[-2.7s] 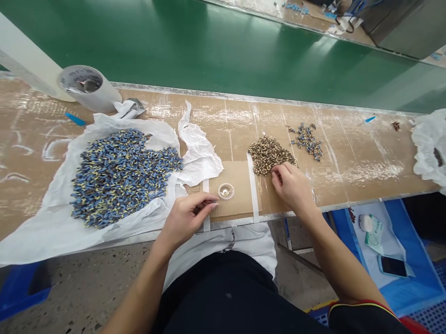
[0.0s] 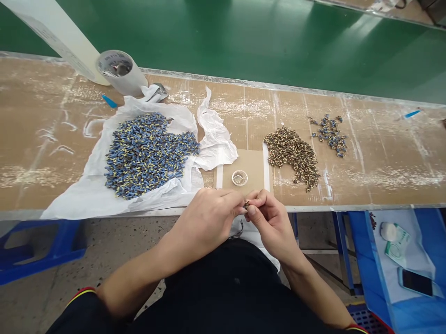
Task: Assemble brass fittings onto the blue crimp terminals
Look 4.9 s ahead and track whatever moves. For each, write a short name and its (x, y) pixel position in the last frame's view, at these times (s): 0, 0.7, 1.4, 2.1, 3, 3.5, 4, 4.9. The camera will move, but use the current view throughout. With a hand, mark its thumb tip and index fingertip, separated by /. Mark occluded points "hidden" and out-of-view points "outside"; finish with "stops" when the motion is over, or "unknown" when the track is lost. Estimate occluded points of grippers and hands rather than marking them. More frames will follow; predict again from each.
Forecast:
blue crimp terminal: (244, 206) (244, 195) (252, 200) (254, 205) (264, 202) (332, 141) (337, 162) hidden
small brass fitting: (247, 203) (249, 192) (255, 198) (256, 203) (266, 200) (335, 141) (344, 165) hidden
left hand: (239, 205)/(239, 214) (244, 198)/(242, 209) (251, 202)/(249, 216) (249, 206)/(248, 218) (264, 204)/(258, 212) unknown
right hand: (250, 207)/(253, 213) (253, 196)/(252, 199) (257, 197)/(254, 212) (255, 204)/(262, 217) (273, 198)/(269, 206) (332, 142)/(328, 150) (330, 166)/(338, 162) (321, 153)/(320, 157)

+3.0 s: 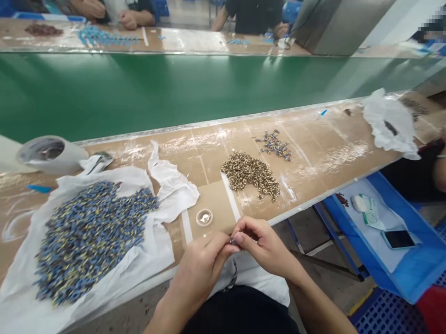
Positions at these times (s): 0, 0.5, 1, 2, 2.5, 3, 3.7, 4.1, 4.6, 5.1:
thin wooden applicator stick: hidden hidden hidden hidden hidden hidden hidden hidden (222, 217) (209, 221)
blue crimp terminal: (232, 241) (279, 154) (274, 183) hidden hidden hidden hidden hidden hidden hidden
small brass fitting: (233, 238) (281, 153) (280, 184) hidden hidden hidden hidden hidden hidden hidden
blue crimp terminal: hidden hidden hidden hidden hidden hidden (138, 248) (167, 244) (194, 237) (196, 238)
right hand: (236, 236)/(238, 244) (279, 155)/(280, 162) (273, 186)/(275, 183) (274, 167)/(275, 170) (286, 172)/(288, 164) (278, 168)/(277, 166) (284, 169)/(283, 168) (285, 168)/(284, 167) (223, 221)/(220, 213) (209, 222)/(210, 224)

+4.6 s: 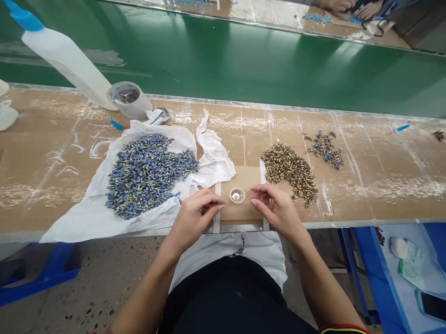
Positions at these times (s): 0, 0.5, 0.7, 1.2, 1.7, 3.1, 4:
thin wooden applicator stick: (254, 197) (239, 196) (238, 195) (237, 201) (235, 202) (242, 194) (271, 195)
right hand: (255, 200)/(253, 192) (241, 197)/(241, 198) (241, 194)/(237, 197) (245, 198)/(243, 201) (241, 200)/(238, 203) (245, 193)/(242, 197) (280, 183)/(276, 180)

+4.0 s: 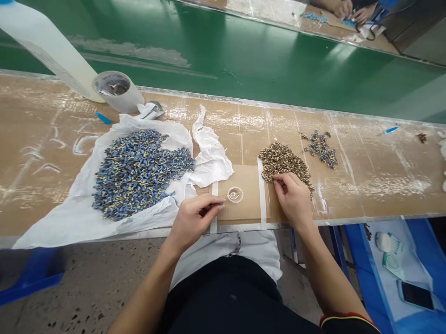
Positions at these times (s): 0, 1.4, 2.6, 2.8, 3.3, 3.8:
blue crimp terminal: (222, 203) (239, 210) (242, 220) (243, 217) (244, 220) (242, 228)
small brass fitting: (273, 177) (243, 207) (248, 216) (248, 215) (249, 219) (244, 226)
left hand: (221, 207)/(224, 204) (237, 213)/(241, 216) (242, 226)/(243, 228) (241, 222)/(246, 225) (245, 224)/(244, 237) (239, 232)/(240, 248)
right hand: (278, 182)/(274, 179) (246, 212)/(244, 212) (251, 220)/(252, 222) (250, 219)/(250, 220) (253, 218)/(250, 228) (244, 227)/(247, 241)

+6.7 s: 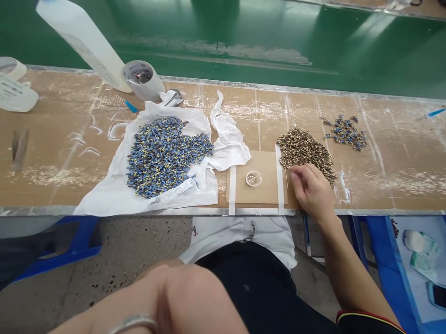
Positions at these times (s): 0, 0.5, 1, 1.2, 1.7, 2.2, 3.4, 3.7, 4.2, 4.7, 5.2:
thin wooden applicator stick: (286, 180) (286, 180) (286, 180) (286, 180) (286, 180) (286, 180) (260, 176) (257, 176) (262, 173) (253, 182) (252, 183)
blue crimp terminal: hidden hidden hidden hidden hidden (209, 178) (240, 187) (242, 187) stops
right hand: (294, 176)/(288, 171) (294, 176)/(288, 171) (293, 177)/(288, 171) (293, 176)/(288, 171) (293, 177)/(288, 173) (297, 176)/(292, 173) (263, 177)/(261, 173) (260, 175)/(257, 176) (268, 173)/(265, 176) (261, 179)/(257, 180) (258, 181)/(254, 183)

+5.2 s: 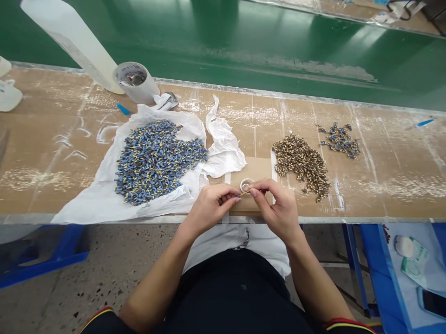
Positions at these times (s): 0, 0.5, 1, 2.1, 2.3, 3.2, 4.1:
thin wooden applicator stick: (247, 192) (245, 192) (245, 194) (281, 188) (281, 188) (281, 188) hidden
blue crimp terminal: (239, 197) (239, 197) (239, 197) (238, 196) (238, 196) (238, 196) (255, 207)
small brass fitting: hidden hidden hidden hidden hidden (286, 178) (259, 205)
left hand: (239, 199)/(242, 198) (237, 199)/(242, 199) (237, 200)/(242, 199) (236, 198)/(239, 196) (237, 198)/(239, 197) (238, 199)/(240, 198) (252, 210)/(253, 211)
right hand: (253, 191)/(249, 193) (252, 192)/(248, 196) (252, 194)/(247, 197) (289, 177)/(285, 173) (286, 179)/(280, 175) (290, 183)/(286, 178) (263, 210)/(261, 206)

